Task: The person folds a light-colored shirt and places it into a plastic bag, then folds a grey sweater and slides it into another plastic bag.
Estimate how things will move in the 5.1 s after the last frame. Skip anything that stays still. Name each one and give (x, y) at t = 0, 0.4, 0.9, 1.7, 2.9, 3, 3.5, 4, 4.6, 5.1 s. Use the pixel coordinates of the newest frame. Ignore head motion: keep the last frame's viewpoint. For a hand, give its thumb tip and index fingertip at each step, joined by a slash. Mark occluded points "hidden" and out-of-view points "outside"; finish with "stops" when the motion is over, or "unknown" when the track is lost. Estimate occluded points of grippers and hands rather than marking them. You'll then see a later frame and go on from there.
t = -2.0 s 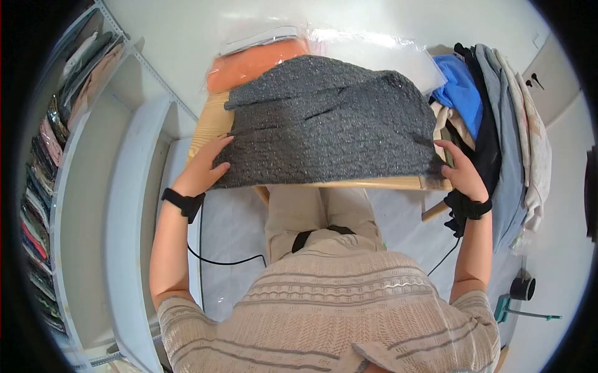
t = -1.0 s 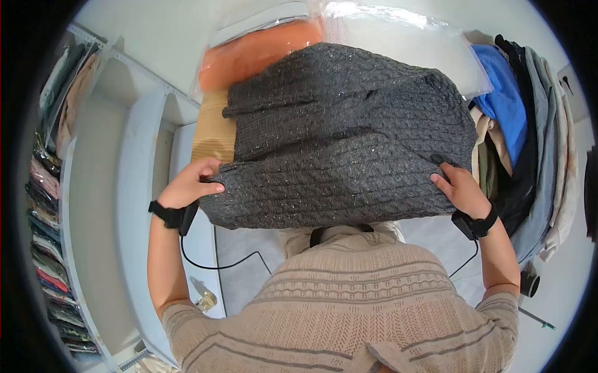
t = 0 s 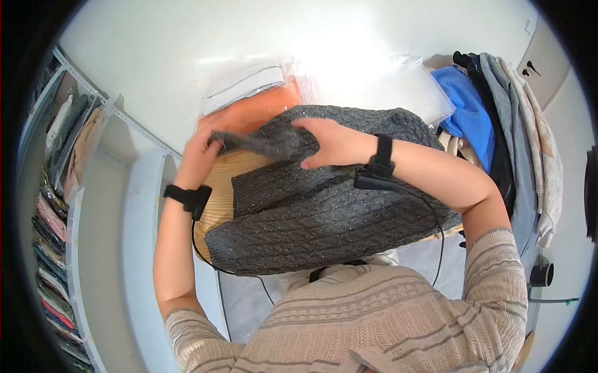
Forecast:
grey cable-knit sweater: (327, 198) (339, 197) (352, 195) (367, 202) (341, 205) (343, 204) (333, 198) (333, 205) (340, 205) (341, 206)
left hand: (219, 139)/(221, 129) (221, 121)/(203, 118) (249, 200)/(262, 170) (315, 208)/(337, 185) (241, 190)/(242, 176) (259, 208)/(253, 186) (223, 162)/(235, 164) (248, 223)/(254, 196) (234, 203)/(246, 183) (229, 209)/(246, 192)
right hand: (303, 162)/(296, 131) (345, 60)/(334, 51) (409, 37)/(393, 34) (435, 143)/(417, 122) (423, 147)/(426, 149) (423, 150)/(427, 152) (423, 147)/(427, 150) (415, 141)/(418, 143) (418, 136)/(418, 138) (419, 143)/(423, 146)

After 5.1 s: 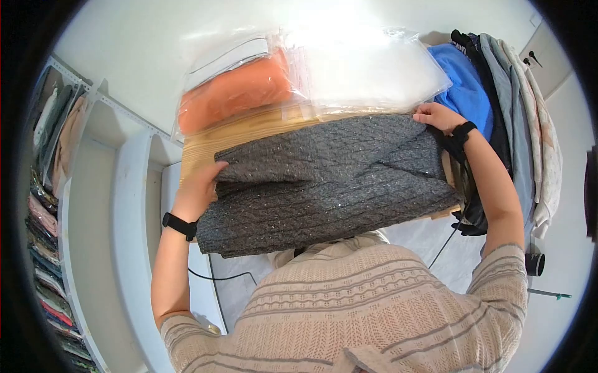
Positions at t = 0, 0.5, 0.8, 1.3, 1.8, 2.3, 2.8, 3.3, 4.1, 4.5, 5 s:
left hand: (212, 187)/(228, 168) (219, 196)/(235, 175) (236, 200)/(242, 176) (191, 194)/(185, 174) (200, 248)/(199, 245) (202, 238)/(211, 234) (264, 234)/(261, 205) (278, 242)/(288, 211) (263, 248)/(266, 221) (271, 254)/(265, 226) (211, 199)/(220, 190)
right hand: (413, 119)/(418, 122) (418, 116)/(414, 114) (410, 180)/(403, 150) (382, 208)/(384, 184) (398, 203)/(400, 184) (400, 212)/(406, 189) (400, 210)/(405, 187) unknown

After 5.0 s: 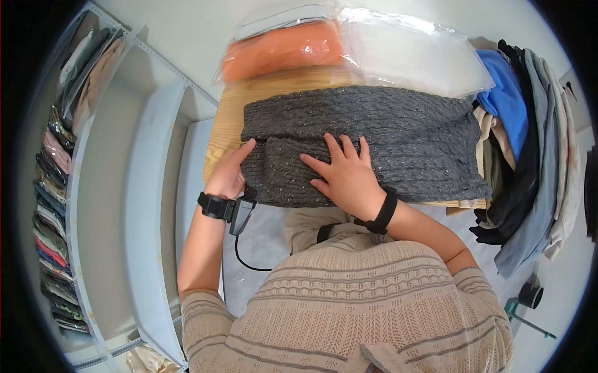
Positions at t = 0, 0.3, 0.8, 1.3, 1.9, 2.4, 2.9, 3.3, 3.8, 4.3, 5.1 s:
grey cable-knit sweater: (374, 142) (373, 141) (376, 143) (386, 143) (384, 142) (367, 133) (370, 137) (432, 151) stops
left hand: (248, 139)/(258, 134) (262, 125)/(270, 126) (280, 149)/(275, 132) (241, 134)/(259, 127) (254, 154)/(267, 146) (268, 161)/(290, 150) (297, 147)/(321, 123) (446, 186)/(460, 151) (438, 189)/(455, 152) (435, 192)/(452, 151) (431, 191)/(451, 157)
right hand: (317, 179)/(307, 156) (318, 179)/(309, 157) (319, 180)/(311, 156) (323, 180)/(336, 135) (327, 185)/(338, 139) (351, 149)/(359, 122) (381, 155)/(377, 129) (453, 166)/(433, 144) (465, 171)/(454, 155) (488, 183)/(488, 157) (484, 181)/(492, 173)

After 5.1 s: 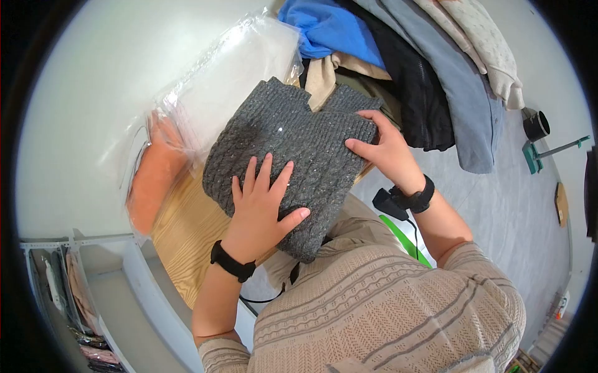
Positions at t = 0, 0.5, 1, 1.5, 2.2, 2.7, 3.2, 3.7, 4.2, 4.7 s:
grey cable-knit sweater: (294, 154) (285, 144) (293, 152) (285, 159) (282, 155) (300, 166) (302, 163) (311, 167) stops
left hand: (300, 211)/(288, 165) (319, 163)/(306, 154) (285, 161)/(279, 146) (267, 161)/(262, 142) (338, 176)/(326, 146) (292, 197)/(295, 154) (233, 141)/(227, 129) (250, 150)/(253, 137) (260, 126)/(270, 117) (254, 142)/(243, 136)
right hand: (348, 142)/(357, 118) (355, 131)/(343, 110) (369, 111)/(369, 83) (348, 153)/(337, 150) (338, 193)/(344, 186) (339, 158)/(350, 163) (365, 143)/(374, 141) (360, 125)/(361, 124) (362, 112)/(364, 115) (366, 115)/(373, 112)

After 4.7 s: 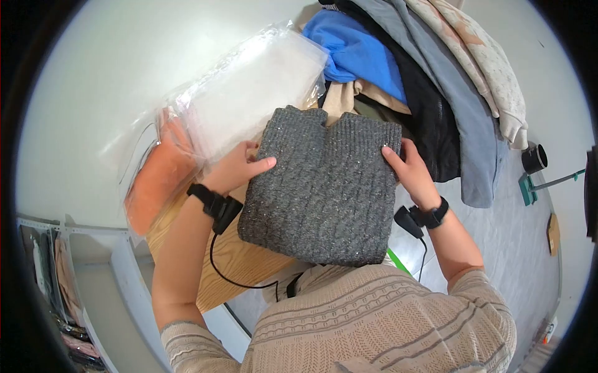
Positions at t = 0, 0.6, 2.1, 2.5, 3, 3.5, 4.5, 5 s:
grey cable-knit sweater: (322, 186) (323, 191) (314, 189) (276, 213) (284, 218) stops
left hand: (271, 160)/(257, 150) (259, 206)/(263, 175) (224, 150)/(221, 133) (233, 204)/(229, 176) (239, 127)/(236, 108) (258, 116)/(255, 96) (259, 125)/(249, 99) (266, 125)/(274, 105)
right hand: (385, 148)/(389, 144) (378, 219)/(358, 216) (352, 232)/(340, 224) (292, 277)/(295, 276) (323, 104)/(313, 111) (289, 83)/(292, 90) (298, 92)/(298, 90) (285, 84)/(282, 91)

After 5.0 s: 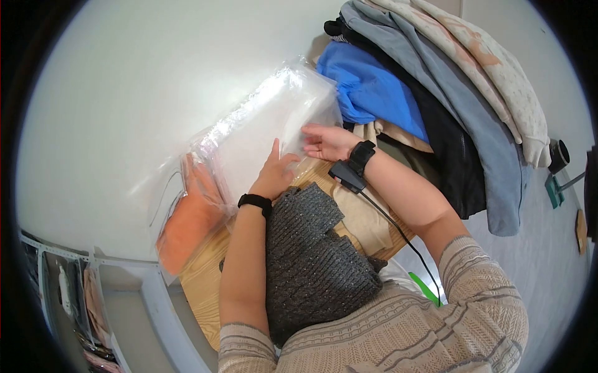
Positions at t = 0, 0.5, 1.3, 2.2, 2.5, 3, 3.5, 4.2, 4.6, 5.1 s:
clear plastic bag: (276, 129) (283, 121) (289, 120) (306, 109) (320, 101) (435, 104) (471, 152) (523, 300) (452, 326) (194, 256)
left hand: (290, 173)/(297, 152) (284, 163)/(271, 141) (275, 156)/(262, 137) (273, 159)/(265, 131) (262, 155)/(265, 126) (285, 156)/(292, 137) (291, 162)/(301, 142) (469, 166)/(465, 184) (121, 296)/(147, 254) (118, 296)/(123, 291)
right hand: (305, 130)/(303, 136) (316, 136)/(317, 122) (316, 126)/(317, 100) (352, 93)/(349, 52) (374, 79)/(373, 39) unknown

